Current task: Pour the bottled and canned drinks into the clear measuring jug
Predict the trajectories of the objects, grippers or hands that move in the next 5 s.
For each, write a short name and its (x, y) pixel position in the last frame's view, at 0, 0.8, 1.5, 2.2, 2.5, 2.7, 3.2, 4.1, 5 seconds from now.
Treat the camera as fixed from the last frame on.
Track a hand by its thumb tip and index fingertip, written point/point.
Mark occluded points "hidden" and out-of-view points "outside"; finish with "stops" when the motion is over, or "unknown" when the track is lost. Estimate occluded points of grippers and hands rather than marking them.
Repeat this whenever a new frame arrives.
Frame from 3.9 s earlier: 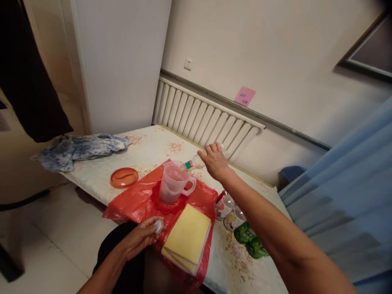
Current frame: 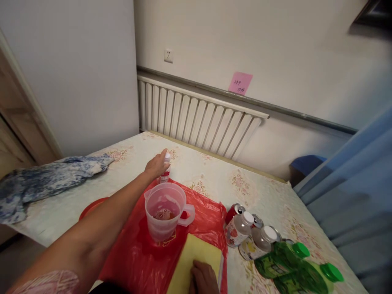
green tea bottle: (303, 280) (303, 280) (310, 277) outside outside outside (214, 223) (203, 191) (195, 189)
green bottle cap: (331, 273) (331, 273) (330, 264) (292, 292) outside outside outside outside outside
left hand: (168, 163)/(166, 150) (181, 283)/(178, 262) outside outside outside outside outside/(155, 288) outside/(148, 293) outside/(148, 291)

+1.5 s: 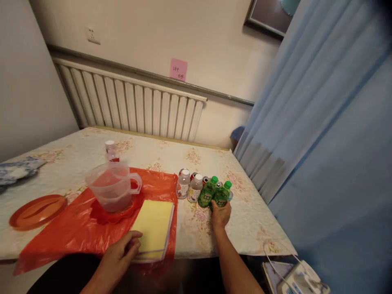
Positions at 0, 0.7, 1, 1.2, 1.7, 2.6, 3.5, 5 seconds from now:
green tea bottle: (222, 197) (198, 215) (174, 227) (164, 224) (151, 180) (138, 161) (128, 160) (143, 209)
green bottle cap: (228, 185) (199, 201) (161, 222) (141, 219) (91, 249) (86, 258) (87, 257) (106, 212)
left hand: (141, 242)/(142, 237) (161, 231)/(164, 216) (162, 222)/(171, 209) (146, 218)/(154, 210) (103, 240)/(106, 238) (92, 254)/(101, 244) (91, 253)/(101, 243) (107, 214)/(112, 204)
right hand: (214, 200)/(224, 199) (192, 224)/(199, 213) (172, 235)/(173, 218) (166, 234)/(164, 216) (158, 186)/(154, 173) (144, 155)/(139, 152) (127, 154)/(126, 153) (149, 221)/(144, 204)

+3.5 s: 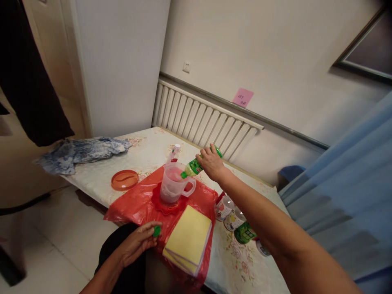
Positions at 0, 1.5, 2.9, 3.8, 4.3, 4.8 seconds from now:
green tea bottle: (200, 164) (195, 211) (153, 168) (165, 160) stops
green bottle cap: (157, 231) (182, 202) (153, 152) (168, 148) stops
left hand: (157, 229)/(161, 224) (183, 204)/(185, 197) (153, 156)/(156, 151) (168, 152)/(169, 144) (166, 149)/(164, 140) (186, 219)/(187, 213)
right hand: (201, 160)/(199, 158) (199, 226)/(199, 208) (188, 236)/(189, 227) (189, 236)/(186, 229) (191, 237)/(187, 230) (215, 242)/(219, 235)

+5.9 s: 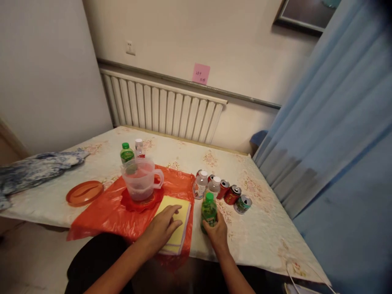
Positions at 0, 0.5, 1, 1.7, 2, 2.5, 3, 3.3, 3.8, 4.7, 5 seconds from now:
green tea bottle: (209, 212) (178, 216) (160, 197) (165, 163) (165, 159) (161, 155) (157, 154) (156, 154) (157, 155) (164, 172) (163, 191)
green bottle cap: (209, 197) (161, 206) (111, 204) (123, 233) (125, 231) (126, 232) (126, 231) (128, 232) (128, 233) (123, 205) (129, 188)
left hand: (178, 220)/(181, 208) (165, 209)/(169, 203) (127, 201)/(124, 204) (130, 233)/(134, 228) (131, 231)/(135, 226) (132, 231)/(135, 227) (132, 232)/(135, 227) (132, 231)/(134, 226) (132, 233)/(134, 228) (131, 207)/(131, 201) (135, 191)/(136, 186)
right hand: (206, 218)/(211, 207) (180, 224)/(179, 207) (168, 203)/(162, 190) (176, 164)/(169, 155) (173, 158)/(165, 152) (165, 155)/(159, 150) (156, 158)/(152, 152) (156, 158)/(152, 152) (156, 158)/(153, 152) (165, 179)/(163, 171) (167, 198)/(160, 188)

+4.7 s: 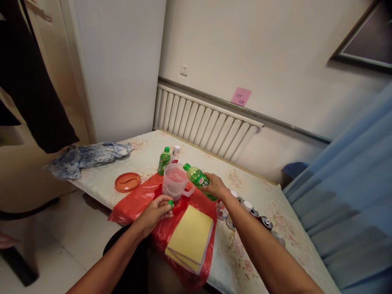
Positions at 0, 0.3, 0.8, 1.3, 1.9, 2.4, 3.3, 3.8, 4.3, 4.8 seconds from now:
green tea bottle: (201, 180) (199, 199) (195, 211) (186, 220) (151, 191) (156, 168) stops
green bottle cap: (171, 203) (178, 188) (181, 199) (175, 201) (146, 171) (156, 153) stops
clear bottle with yellow and white label: (235, 218) (235, 218) (235, 218) (235, 218) (235, 218) (235, 218) (235, 218) (235, 218) (240, 214) (219, 237)
white bottle cap: (247, 205) (247, 205) (247, 205) (247, 205) (247, 205) (247, 205) (247, 205) (247, 205) (249, 205) (222, 226)
left hand: (174, 206)/(172, 201) (181, 193)/(179, 187) (181, 202)/(185, 201) (178, 204)/(183, 197) (150, 174)/(153, 167) (158, 156)/(159, 152) (153, 159)/(149, 149) (167, 213)/(166, 208) (181, 234)/(182, 231) (212, 230)/(213, 212)
right hand: (201, 188)/(200, 180) (203, 208)/(197, 195) (198, 222)/(194, 210) (189, 231)/(185, 213) (186, 231)/(189, 213) (187, 239)/(182, 232) (188, 240)/(183, 230) (236, 220)/(246, 221) (237, 211)/(245, 214) (218, 245)/(223, 228)

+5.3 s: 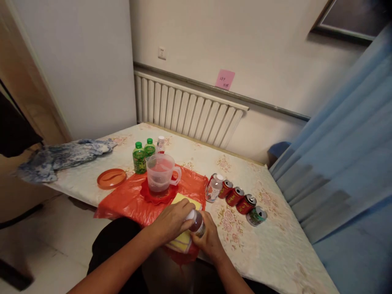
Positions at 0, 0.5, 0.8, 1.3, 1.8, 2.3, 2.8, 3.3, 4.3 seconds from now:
clear bottle with yellow and white label: (196, 223) (195, 195) (189, 170) (185, 160) (183, 155) (180, 151) (180, 152) (178, 162) (176, 197)
white bottle cap: (190, 216) (160, 214) (144, 219) (143, 219) (143, 218) (143, 218) (142, 218) (139, 203) (160, 190)
left hand: (193, 220)/(195, 214) (166, 205)/(166, 211) (146, 214)/(150, 217) (145, 214)/(151, 215) (145, 214)/(150, 215) (145, 214)/(150, 215) (144, 215)/(149, 215) (141, 200)/(146, 199) (159, 192)/(168, 183)
right hand: (196, 231)/(196, 214) (194, 202)/(194, 188) (192, 176)/(190, 164) (189, 164)/(184, 155) (184, 155)/(180, 151) (175, 152)/(173, 152) (174, 154)/(171, 153) (178, 168)/(178, 159) (175, 208)/(173, 194)

